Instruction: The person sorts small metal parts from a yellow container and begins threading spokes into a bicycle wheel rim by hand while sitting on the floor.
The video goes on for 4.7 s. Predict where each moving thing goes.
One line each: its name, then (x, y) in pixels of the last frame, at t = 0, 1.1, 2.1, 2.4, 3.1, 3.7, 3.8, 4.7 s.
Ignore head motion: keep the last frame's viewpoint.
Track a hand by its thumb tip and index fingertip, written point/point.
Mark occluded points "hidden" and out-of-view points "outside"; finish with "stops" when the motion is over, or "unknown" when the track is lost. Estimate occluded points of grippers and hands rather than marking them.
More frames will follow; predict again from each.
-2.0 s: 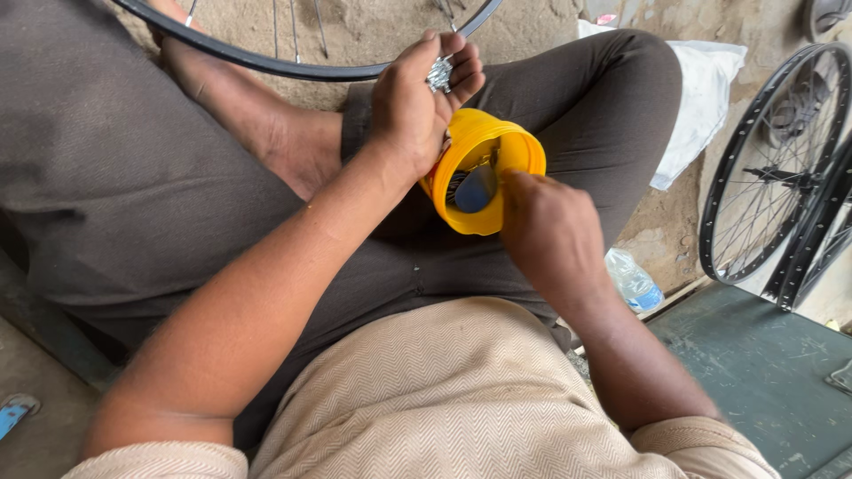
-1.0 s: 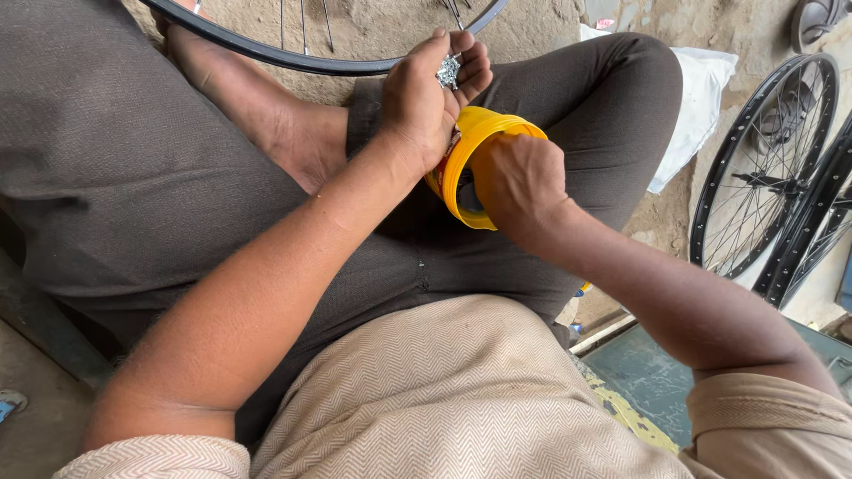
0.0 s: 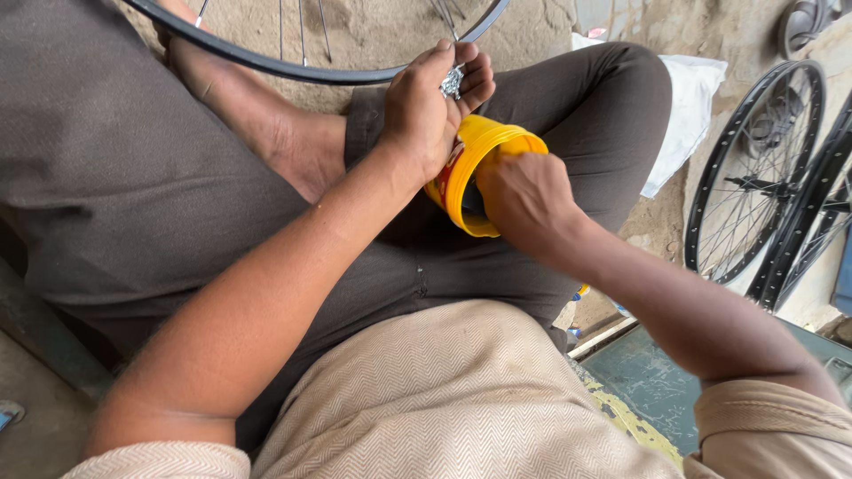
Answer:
yellow plastic container: (486, 174) (513, 166) (513, 168) (510, 166) (513, 165) (505, 165) stops
left hand: (444, 46)/(470, 53) (455, 52)/(475, 65) (439, 62)/(461, 68) (434, 59)/(458, 62) (439, 59)/(462, 63) (434, 59)/(454, 62) (436, 59)/(453, 63) (449, 56)/(460, 71)
right hand: (497, 185)/(505, 181) (519, 118)/(508, 98) (481, 187)/(471, 168) (521, 195)/(501, 167) (478, 184)/(475, 158) (459, 182)/(465, 163) (465, 185)/(466, 166) (483, 191)/(463, 181)

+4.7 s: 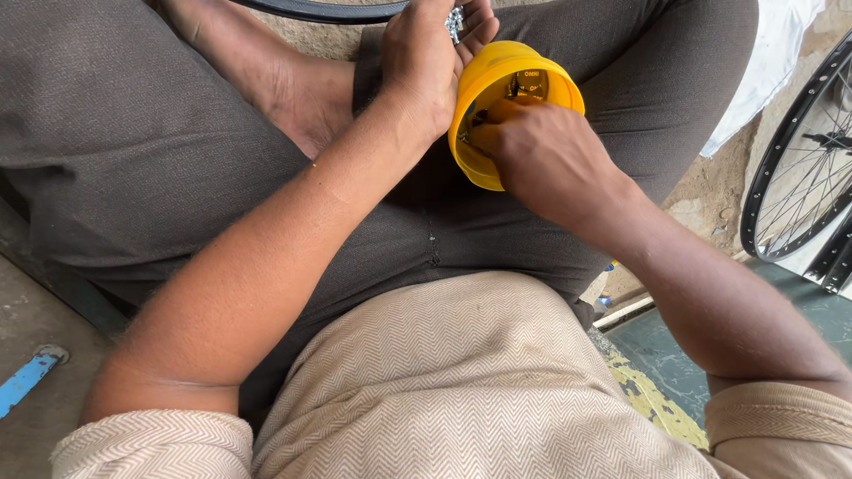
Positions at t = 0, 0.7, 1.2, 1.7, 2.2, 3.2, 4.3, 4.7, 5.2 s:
yellow plastic container: (515, 114) (510, 117) (506, 114) (511, 115) (509, 117) (506, 114) (505, 105) (503, 110) (489, 125)
handful of silver spoke nipples: (454, 24) (456, 25) (454, 13) (462, 15) (460, 20) hidden (453, 8) (433, 19) (418, 46)
right hand: (496, 148)/(473, 136) (484, 144)/(495, 130) (493, 140)/(492, 133) (475, 140)/(480, 123) (467, 131)/(468, 107) (452, 118)/(456, 101) (455, 154)/(455, 130) (447, 154)/(439, 142) (444, 159)/(437, 142)

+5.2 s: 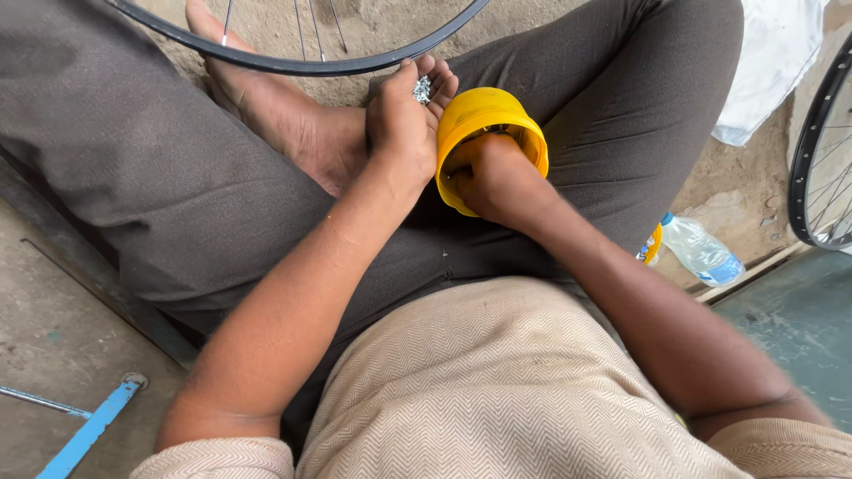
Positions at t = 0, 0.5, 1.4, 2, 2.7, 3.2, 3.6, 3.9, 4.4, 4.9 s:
yellow plastic container: (490, 149) (493, 144) (487, 166) (486, 147) (476, 149) (548, 125) (750, 108) (719, 116) stops
handful of silver spoke nipples: (422, 90) (426, 79) (437, 87) (421, 86) (414, 89) (405, 85) (482, 36) (635, 31) (670, 31) (631, 46)
a few silver spoke nipples: hidden hidden hidden hidden hidden hidden hidden (636, 117) (617, 112) (599, 108)
left hand: (407, 60)/(422, 63) (402, 51)/(437, 49) (411, 53)/(447, 51) (397, 52)/(432, 47) (390, 53)/(426, 48) (394, 50)/(410, 41) outside outside outside (624, 14)/(646, 17)
right hand: (454, 183)/(446, 169) (459, 200)/(452, 182) (458, 119)/(449, 101) (457, 177)/(450, 160) (453, 158)/(462, 132) (607, 110)/(608, 53) (762, 133)/(749, 133) (715, 156)/(703, 166) (604, 116)/(618, 105) (597, 114)/(598, 107)

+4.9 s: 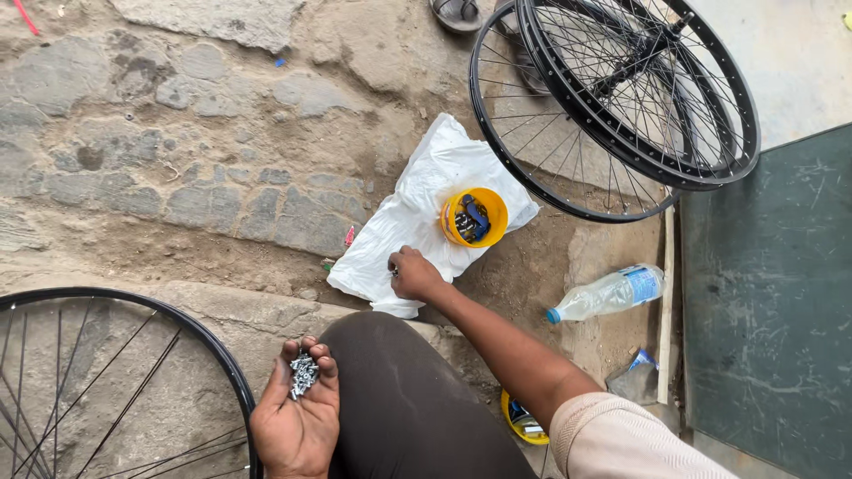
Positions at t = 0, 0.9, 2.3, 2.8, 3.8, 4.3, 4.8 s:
handful of silver spoke nipples: (302, 375) (294, 381) (293, 382) (289, 388) (284, 386) stops
a few silver spoke nipples: (394, 270) (399, 281) hidden (424, 263) (404, 254) (400, 249) (396, 254)
left hand: (276, 360)/(293, 346) (268, 365)/(286, 352) (266, 366)/(286, 353) (263, 371)/(283, 356) (253, 373)/(271, 360) (254, 372)/(270, 357) (251, 367)/(274, 352)
right hand: (396, 279)/(393, 270) (397, 291)/(397, 282) (409, 289)/(406, 285) (408, 274)/(409, 268) (420, 245)/(394, 238) (410, 260)/(391, 236) (400, 250)/(389, 242)

